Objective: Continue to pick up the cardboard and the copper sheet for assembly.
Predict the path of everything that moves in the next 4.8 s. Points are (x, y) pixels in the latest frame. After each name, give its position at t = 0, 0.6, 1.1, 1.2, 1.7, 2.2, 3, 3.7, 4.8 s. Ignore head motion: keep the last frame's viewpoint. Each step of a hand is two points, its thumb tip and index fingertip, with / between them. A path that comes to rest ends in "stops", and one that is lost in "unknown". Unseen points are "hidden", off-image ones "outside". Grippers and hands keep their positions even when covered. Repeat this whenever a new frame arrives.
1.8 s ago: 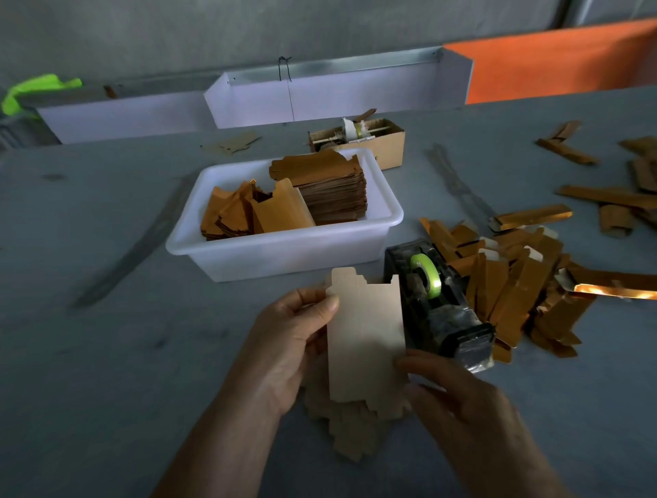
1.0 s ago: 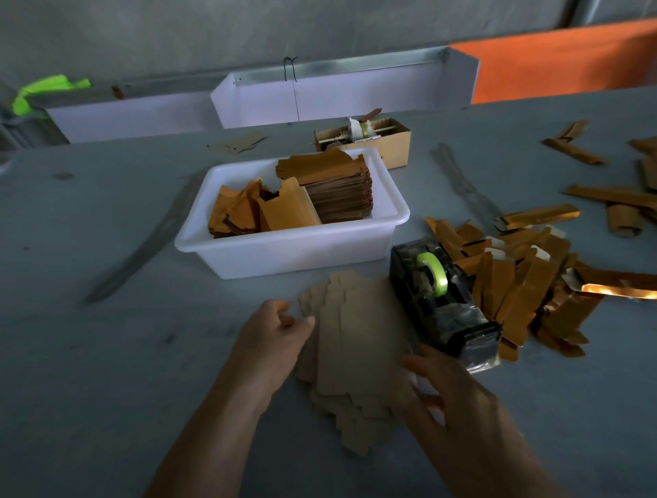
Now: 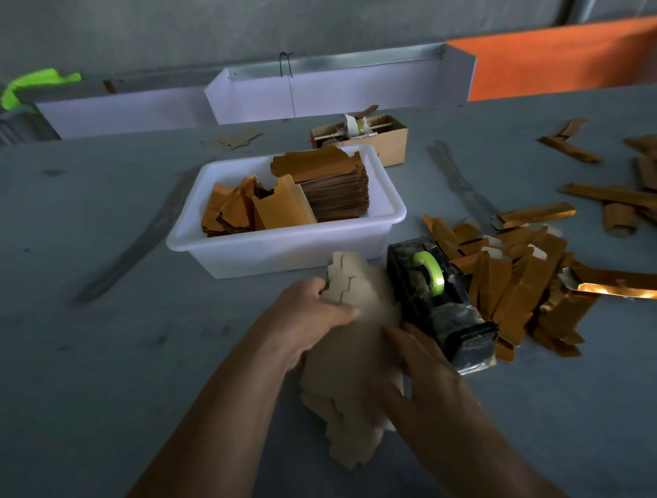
stack of flat cardboard blanks: (351, 365) (354, 360) (336, 357) (305, 347) (322, 351) (344, 370) (346, 338) stops
copper-faced cardboard box blank: (354, 344) (363, 340) (344, 340) (319, 333) (326, 345) (349, 339) (360, 327) (377, 345) (400, 364)
left hand: (359, 312)/(344, 295) (379, 311)/(353, 286) (350, 324)/(347, 298) (333, 326)/(344, 283) (332, 326)/(337, 264) (328, 312)/(312, 272) (349, 311)/(322, 284) (384, 333)/(377, 304) (402, 342)/(411, 332)
right hand: (374, 367)/(378, 311) (371, 363)/(382, 309) (368, 365)/(378, 314) (361, 372)/(379, 304) (341, 340)/(348, 308) (335, 361)/(365, 336) (370, 350)/(385, 357) (396, 351)/(391, 351) (416, 353)/(409, 332)

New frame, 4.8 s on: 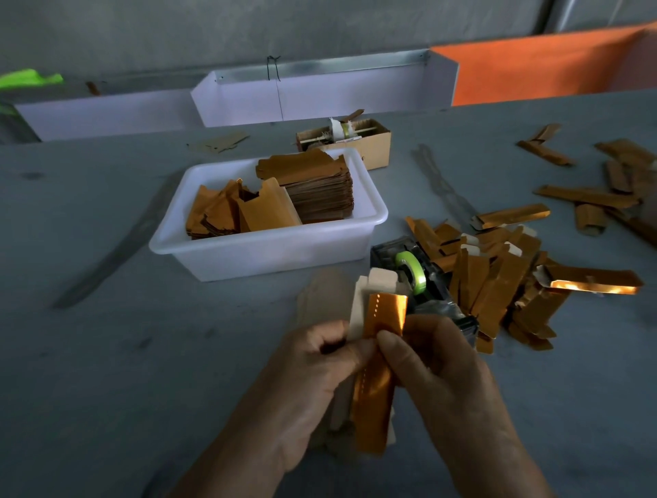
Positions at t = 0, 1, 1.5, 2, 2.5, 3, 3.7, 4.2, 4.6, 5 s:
copper-faced cardboard box blank: (377, 359) (412, 342) (402, 380) (410, 330) (422, 323) (427, 325) (460, 330) (458, 340) (454, 343) (452, 345)
left hand: (379, 339)/(390, 329) (390, 374)/(390, 362) (393, 365)/(396, 372) (394, 319)/(399, 331) (405, 310)/(410, 320) (412, 314)/(416, 323) (443, 318)/(449, 325) (450, 330)/(457, 329) (451, 334)/(465, 338) (442, 327)/(457, 346)
right hand: (391, 348)/(387, 329) (386, 328)/(383, 336) (419, 306)/(413, 347) (446, 300)/(444, 310) (439, 306)/(434, 316) (459, 323)/(464, 337) (464, 338)/(466, 341) (474, 331)/(447, 322) (446, 334)/(465, 304) (442, 341)/(462, 319)

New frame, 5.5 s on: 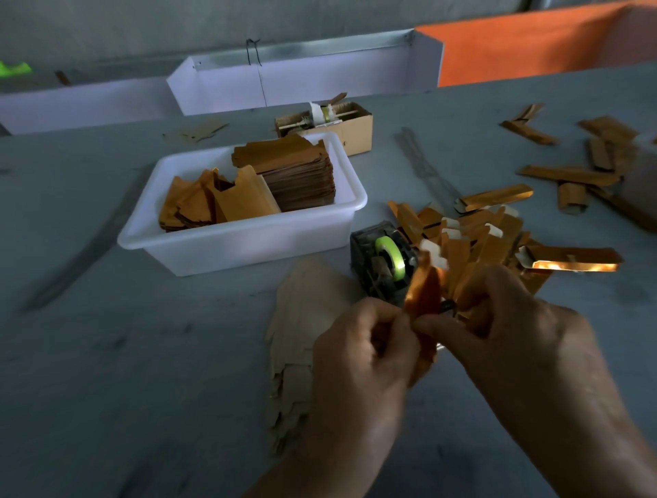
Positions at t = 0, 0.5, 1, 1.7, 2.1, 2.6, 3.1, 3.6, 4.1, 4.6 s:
copper-faced cardboard box blank: (425, 311) (454, 296) (449, 261) stops
copper-faced cardboard box blank: hidden hidden (317, 335) (357, 301) (363, 317) (363, 311) (386, 358) (393, 347) (415, 344) (391, 333)
left hand: (407, 314)/(416, 327) (359, 289)/(358, 261) (316, 319)/(283, 306) (353, 349)/(351, 320) (375, 323)/(367, 300) (379, 325)/(385, 316) (384, 342)/(402, 344) (373, 337)/(388, 316) (380, 387)/(402, 359) (370, 332)/(377, 343)
right hand: (410, 333)/(452, 312) (457, 277)/(440, 265) (452, 276)/(446, 260) (391, 327)/(371, 321) (381, 349)/(379, 360) (368, 358)/(373, 334) (415, 329)/(392, 319) (395, 327)/(379, 326) (397, 323)/(389, 348) (458, 273)/(440, 291)

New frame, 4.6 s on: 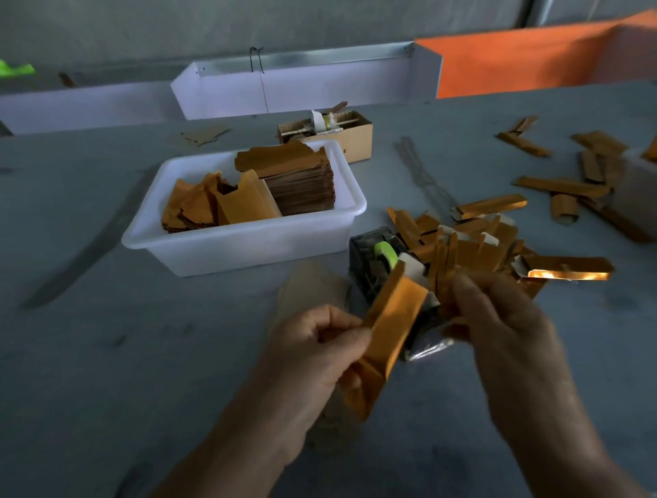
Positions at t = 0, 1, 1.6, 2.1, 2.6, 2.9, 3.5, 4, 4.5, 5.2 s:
copper-faced cardboard box blank: (387, 334) (408, 319) (425, 317) (426, 318) (422, 329) (424, 329) (431, 309) (417, 307) (495, 285) (495, 285)
copper-faced cardboard box blank: hidden hidden hidden hidden hidden hidden hidden hidden (317, 324) (306, 286)
left hand: (367, 333)/(374, 344) (392, 313)/(395, 322) (409, 303)/(413, 311) (416, 307)/(417, 314) (414, 322)/(428, 321) (417, 322)/(436, 327) (418, 319)/(425, 332) (403, 313)/(411, 303) (307, 310)/(274, 309) (283, 262)/(291, 270)
right hand: (452, 277)/(435, 295) (434, 302)/(433, 315) (429, 327)/(429, 330) (458, 318)/(456, 323) (425, 319)/(402, 287) (417, 317)/(430, 251) (414, 313)/(445, 248) (410, 320)/(404, 304) (501, 247)/(511, 245) (449, 291)/(441, 274)

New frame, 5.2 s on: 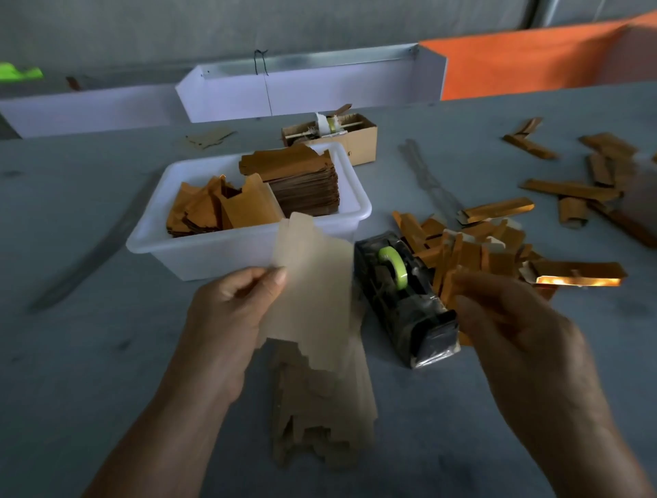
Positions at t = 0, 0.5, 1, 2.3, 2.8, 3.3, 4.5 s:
copper-faced cardboard box blank: (311, 293) (367, 328) (373, 332) (408, 341) (417, 358) (415, 359) (417, 340)
left hand: (288, 268)/(296, 276) (375, 329)/(363, 312) (386, 327)/(381, 319) (372, 360)/(376, 322) (415, 407)/(415, 365) (409, 362)/(419, 363) (403, 314)/(416, 329)
right hand: (456, 299)/(448, 282) (394, 335)/(383, 346) (391, 339)/(403, 332) (400, 320)/(384, 329) (402, 327)/(393, 348) (428, 292)/(414, 336) (428, 303)/(416, 312)

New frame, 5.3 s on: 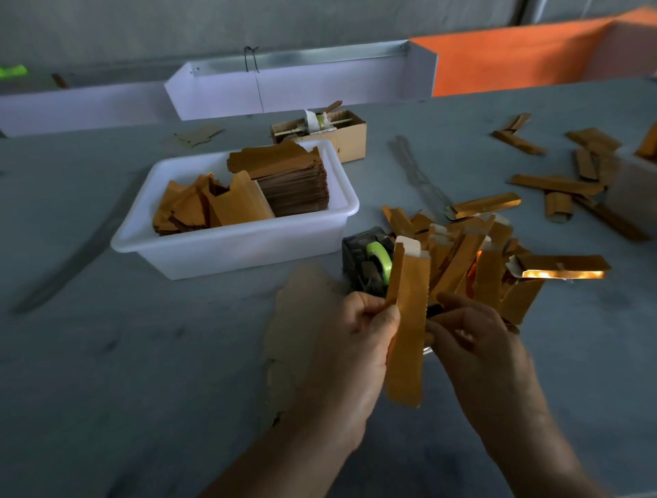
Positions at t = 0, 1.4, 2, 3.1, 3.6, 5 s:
copper-faced cardboard box blank: (409, 321) (405, 340) (419, 317) (475, 287) stops
copper-faced cardboard box blank: hidden hidden hidden (305, 331) (324, 315) (370, 359)
left hand: (397, 295)/(402, 303) (405, 335)/(415, 342) (403, 327)/(414, 344) (293, 309)/(274, 309) (313, 304)/(313, 314) (370, 339)/(386, 332)
right hand: (420, 323)/(424, 334) (399, 336)/(420, 311) (392, 318)/(433, 301) (485, 273)/(502, 247) (390, 325)/(372, 295) (390, 341)/(385, 315)

